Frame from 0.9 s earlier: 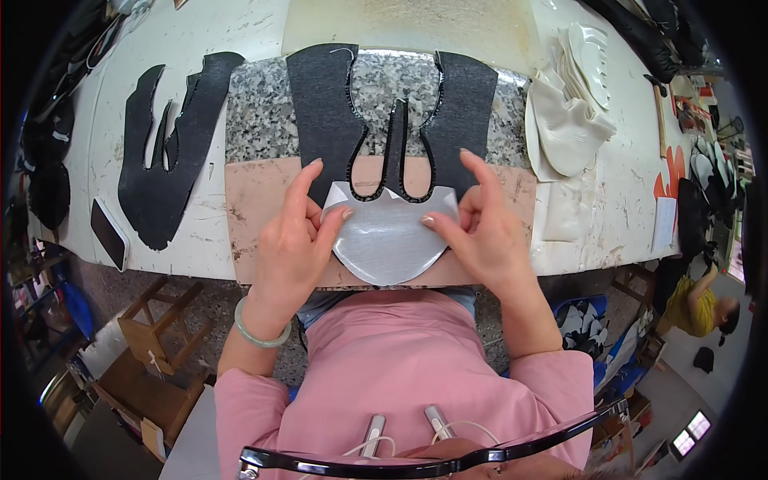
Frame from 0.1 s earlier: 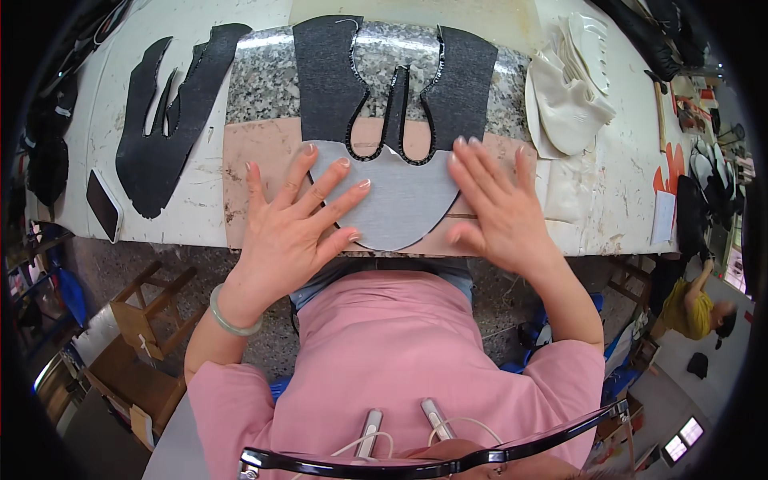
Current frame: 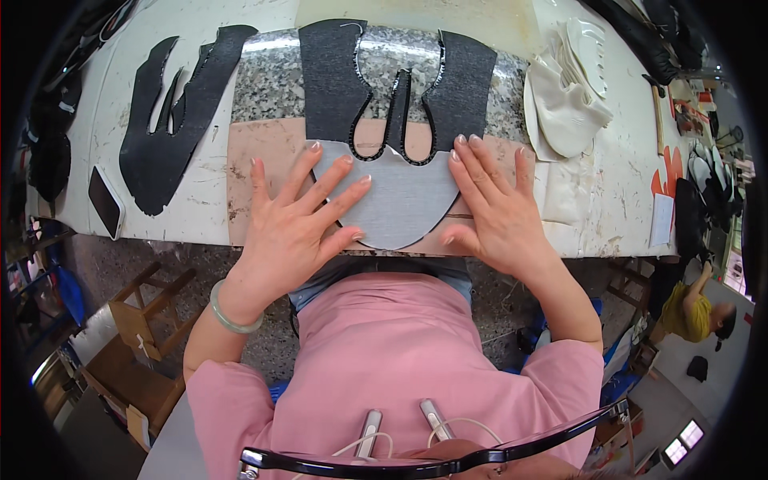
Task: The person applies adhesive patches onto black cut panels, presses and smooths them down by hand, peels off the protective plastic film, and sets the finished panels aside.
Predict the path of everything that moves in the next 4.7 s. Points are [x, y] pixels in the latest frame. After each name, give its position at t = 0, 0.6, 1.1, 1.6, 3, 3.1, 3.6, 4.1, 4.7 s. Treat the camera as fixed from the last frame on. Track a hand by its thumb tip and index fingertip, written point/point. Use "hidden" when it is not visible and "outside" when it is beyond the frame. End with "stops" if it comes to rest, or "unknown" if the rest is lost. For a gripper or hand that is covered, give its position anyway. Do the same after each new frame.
black cut shoe panel: [332, 102] [332, 102] [332, 102] [332, 102] [324, 169] [325, 170] [324, 167] [332, 150] [366, 184]
pale adhesive toe patch: [394, 202] [384, 190] [387, 196] [358, 191] [389, 247] [389, 247] [391, 248] [386, 245] [370, 268]
left hand: [355, 235]/[359, 183] [354, 229]/[347, 155] [353, 299]/[364, 227] [353, 314]/[357, 222] [390, 303]/[392, 305] [392, 307]/[391, 305] [389, 301]/[385, 298] [369, 306]/[363, 300] [371, 288]/[375, 277]
right hand: [439, 244]/[451, 165] [384, 286]/[383, 198] [422, 260]/[434, 177] [361, 231]/[340, 148] [416, 301]/[404, 285] [416, 302]/[404, 286] [417, 299]/[407, 285] [411, 282]/[409, 280] [392, 305]/[387, 265]

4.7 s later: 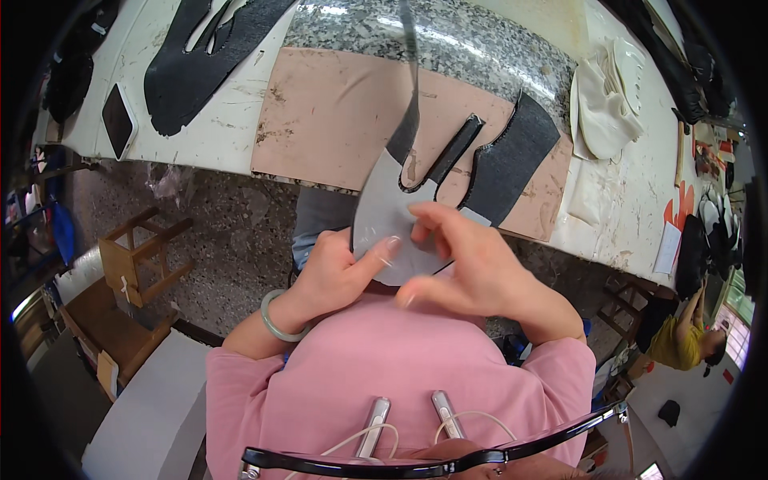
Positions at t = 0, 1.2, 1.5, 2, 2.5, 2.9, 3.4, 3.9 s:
black cut shoe panel: [406, 138] [564, 142] hidden hidden hidden hidden hidden hidden
pale adhesive toe patch: [394, 226] [515, 197] hidden hidden hidden hidden hidden hidden
black cut shoe panel: [190, 74] [190, 74] [190, 74] [190, 74] [190, 78] hidden [424, 141] [462, 149]
pale adhesive toe patch: [606, 122] [606, 122] [606, 122] [606, 122] [606, 122] [606, 122] [603, 112] [625, 105]
left hand: [393, 246]/[397, 237] [488, 231]/[509, 187] [201, 56]/[272, 45] [182, 120]/[166, 90] [156, 83]/[141, 84] unknown
right hand: [414, 265]/[416, 222] [566, 298]/[599, 242] unknown

